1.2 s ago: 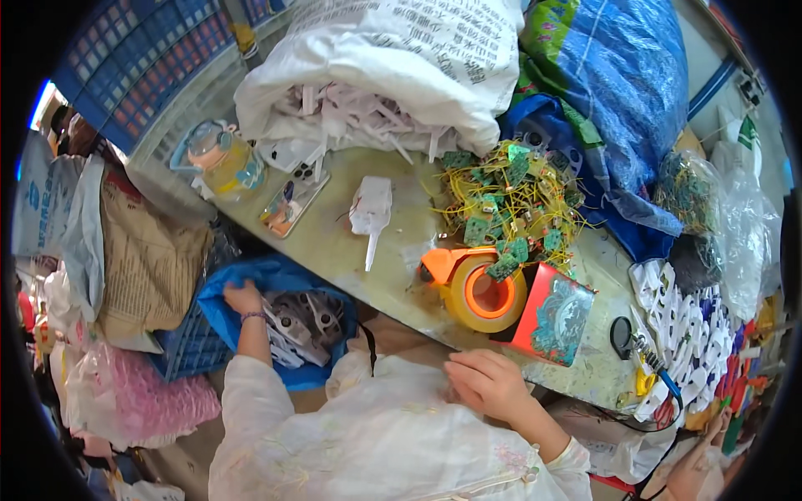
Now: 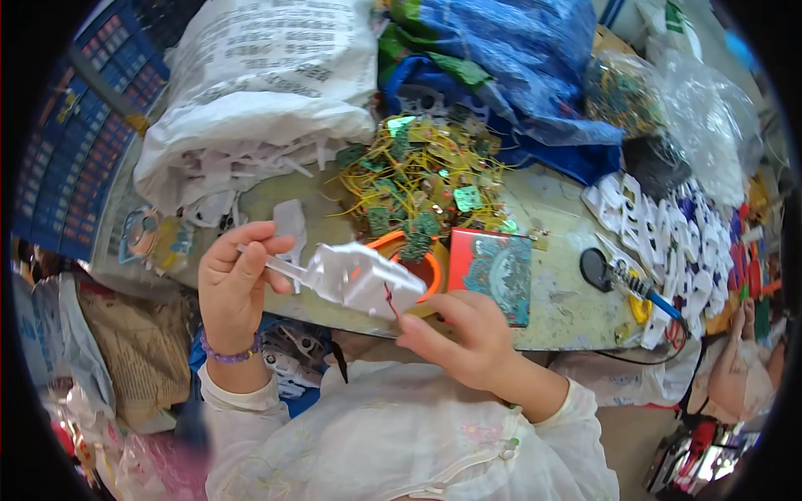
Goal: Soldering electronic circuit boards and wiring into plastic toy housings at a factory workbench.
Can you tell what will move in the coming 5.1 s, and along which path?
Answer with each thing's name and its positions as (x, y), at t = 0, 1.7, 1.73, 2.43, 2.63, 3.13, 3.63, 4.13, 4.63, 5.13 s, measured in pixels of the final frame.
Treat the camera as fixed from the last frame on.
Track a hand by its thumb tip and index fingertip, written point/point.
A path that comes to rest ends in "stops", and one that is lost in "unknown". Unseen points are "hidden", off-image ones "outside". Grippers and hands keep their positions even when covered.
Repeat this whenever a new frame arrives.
white toy back housing with red and black wires: (358, 278) (427, 253) stops
green circuit board with yellow wires: hidden (457, 222) (473, 217) (493, 252) (480, 228) (507, 241) (473, 272) (471, 269) (467, 269) (481, 268)
left hand: (251, 245)/(267, 220) (439, 234)/(448, 223) (441, 241)/(453, 229) (455, 261)/(477, 248) (460, 249)/(459, 236) (428, 263)/(438, 253) (445, 296)/(450, 287) stops
right hand: (423, 333)/(414, 313) (486, 253)/(502, 202) (482, 258)/(496, 208) (509, 251)/(499, 235) (494, 265)/(498, 238) (526, 245)/(529, 231) (484, 286)/(489, 272) (465, 296)/(473, 285) (469, 296)/(471, 284) (490, 282)/(492, 251)

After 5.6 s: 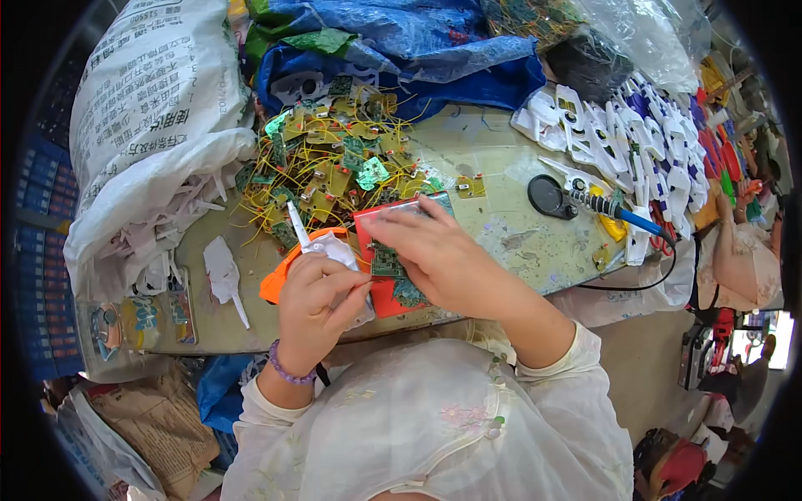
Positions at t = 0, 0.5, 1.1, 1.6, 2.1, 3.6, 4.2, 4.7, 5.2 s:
blue and black soldering iron: (620, 214) (620, 214) (637, 217) (556, 311) (515, 309) (508, 304) (505, 310) (530, 304) (483, 240)
left hand: (367, 290)/(366, 279) (370, 289)/(368, 281) (382, 284)/(380, 278) (383, 283)/(381, 276) (385, 285)/(385, 279) (383, 291)/(384, 288) (384, 293)/(385, 288) (382, 295)/(384, 288) (362, 296)/(356, 282)
right hand: (407, 256)/(369, 224) (580, 237)/(588, 230) (671, 226)/(666, 227) (600, 354)/(600, 325) (545, 366)/(554, 331) (535, 358)/(543, 328) (535, 356)/(538, 331) (564, 348)/(564, 325) (489, 295)/(502, 264)

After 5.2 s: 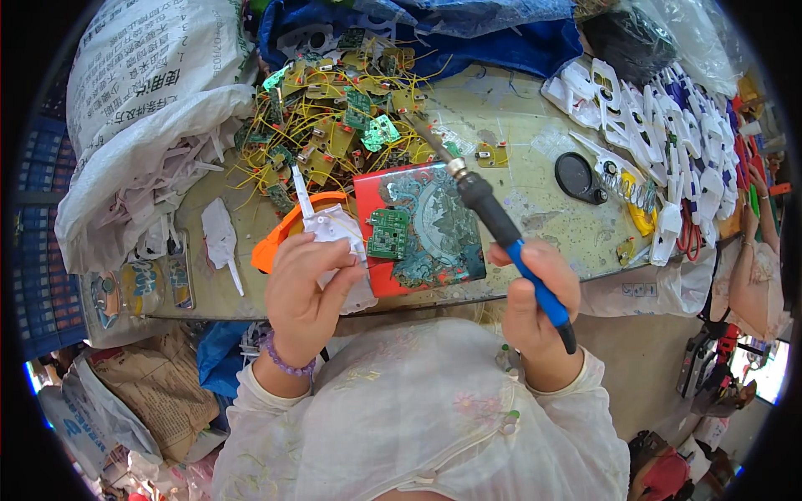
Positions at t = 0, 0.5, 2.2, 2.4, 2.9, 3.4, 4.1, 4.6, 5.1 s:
green circuit board with yellow wires: (388, 233) (388, 233) (384, 246) (384, 246) (385, 248) (385, 248) (382, 249) (382, 255) (371, 258)
blue and black soldering iron: (504, 230) (512, 232) (516, 307) (516, 307) (513, 309) (511, 324) (707, 283) (657, 196) (659, 205)
left hand: (361, 270)/(353, 255) (377, 259)/(385, 250) (376, 279)/(375, 275) (375, 280)/(376, 274) (377, 279)/(375, 274) (373, 280)/(374, 275) (370, 275)/(369, 272) (384, 279)/(384, 257) (381, 276)/(381, 228)
right hand: (503, 285)/(522, 251) (510, 284)/(528, 255) (555, 345)/(547, 314) (556, 345)/(548, 314) (541, 332)/(541, 316) (532, 359)/(536, 337) (727, 314)/(722, 303) (666, 190)/(668, 192) (496, 78)/(488, 63)

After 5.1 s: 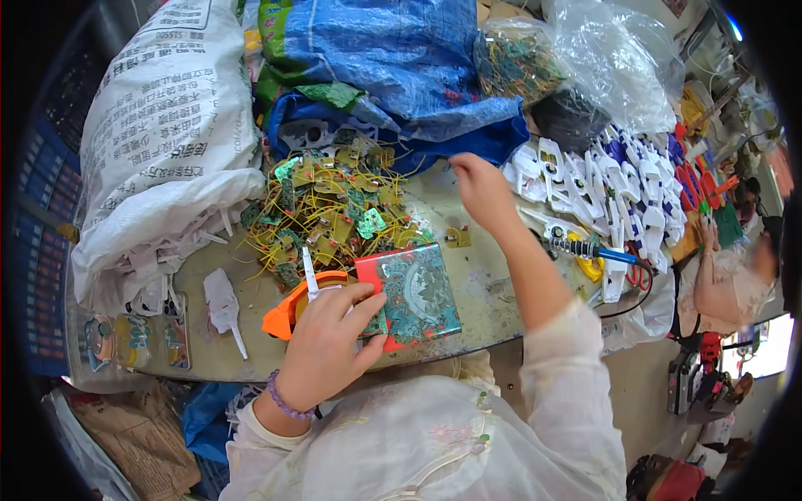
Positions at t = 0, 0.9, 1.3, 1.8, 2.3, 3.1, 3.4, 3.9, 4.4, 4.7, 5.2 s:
green circuit board with yellow wires: (373, 321) (326, 333) (322, 326) (320, 323) (317, 324) hidden hidden hidden hidden hidden hidden
blue and black soldering iron: (599, 252) (599, 252) (599, 252) (599, 252) (599, 252) (599, 252) (604, 253) (667, 293) (506, 338) (492, 338) (487, 337)
white toy front housing with speaker: hidden hidden (422, 299) (398, 314) stops
left hand: (379, 336)/(380, 297) (332, 354)/(319, 317) (327, 346)/(313, 322) (332, 347)/(313, 326) (328, 338)/(312, 307) (372, 313)/(372, 305) (377, 311)/(377, 309) (380, 316)/(384, 310) (380, 317)/(386, 307) unknown
right hand: (460, 172)/(454, 159) (451, 142)/(460, 126) (491, 262)/(482, 255) (395, 239)/(391, 203) (358, 317)/(343, 313) (496, 318)/(507, 312) (610, 255)/(620, 253) (693, 309)/(685, 308) (534, 376)/(530, 350) (504, 373)/(513, 351) (496, 371)/(507, 352)

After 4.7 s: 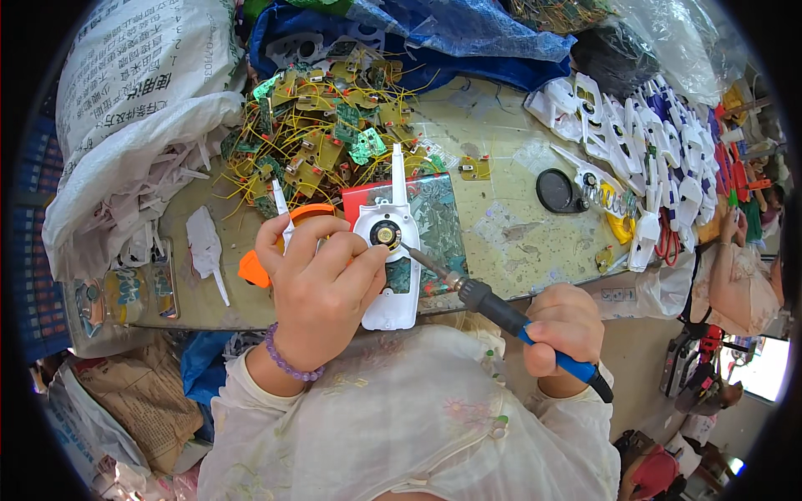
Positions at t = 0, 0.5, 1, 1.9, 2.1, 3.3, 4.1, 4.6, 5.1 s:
blue and black soldering iron: (509, 318) (502, 316) (496, 312) (488, 314) (489, 317) (538, 296) (506, 296) (498, 302) (514, 325)
right hand: (516, 354)/(531, 328) (507, 349)/(524, 329) (508, 342)/(521, 328) (509, 344)/(515, 332) (508, 345)/(515, 334) (557, 333)/(562, 306) (511, 337)/(524, 318) (490, 346)/(505, 334) (482, 346)/(510, 338)

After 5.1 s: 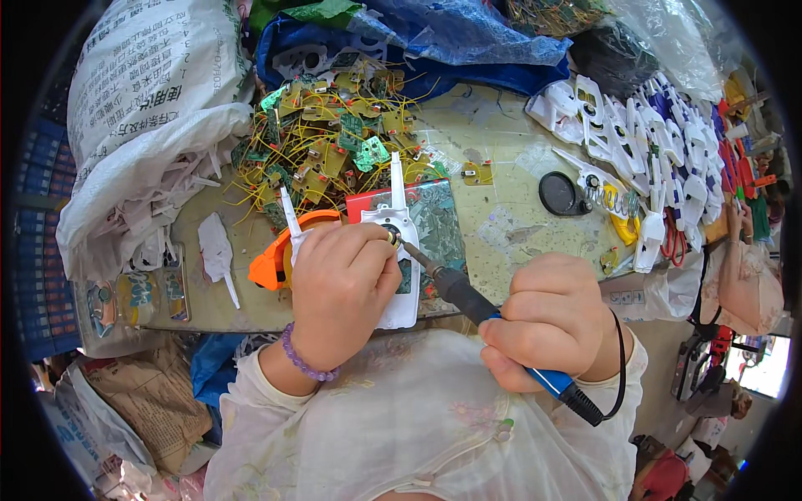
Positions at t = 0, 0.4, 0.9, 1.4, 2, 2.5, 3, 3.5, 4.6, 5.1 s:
white toy back housing with red and black wires: (301, 240) (301, 240) (301, 240) (301, 240) (301, 240) (301, 240) (301, 240) (298, 284) (304, 279) (288, 289)
green circuit board with yellow wires: hidden hidden hidden hidden hidden hidden hidden (305, 226) (319, 259) (303, 273)
blue and black soldering iron: (482, 312) (494, 319) (562, 300) (692, 279) (642, 204) (638, 212) stops
white toy front housing with speaker: (400, 263) (400, 263) (400, 263) (391, 262) (388, 261) (388, 261) (396, 250) (377, 217) (311, 257) (294, 273)
left hand: (386, 257)/(386, 252) (384, 256)/(385, 251) (384, 254)/(383, 247) (390, 276)/(388, 255) (398, 327)/(413, 304) (307, 260)/(320, 235) (319, 251)/(341, 242) (295, 234)/(310, 210) (288, 286)/(277, 235) (241, 304)/(236, 287)
right hand: (478, 345)/(505, 336) (493, 341)/(506, 334) (564, 324)/(570, 308) (711, 289)/(700, 288) (660, 190)/(652, 200) (437, 331)/(443, 320) (389, 312)/(401, 295) (403, 264)/(413, 251) (360, 284)/(347, 272) (348, 337)/(325, 318)

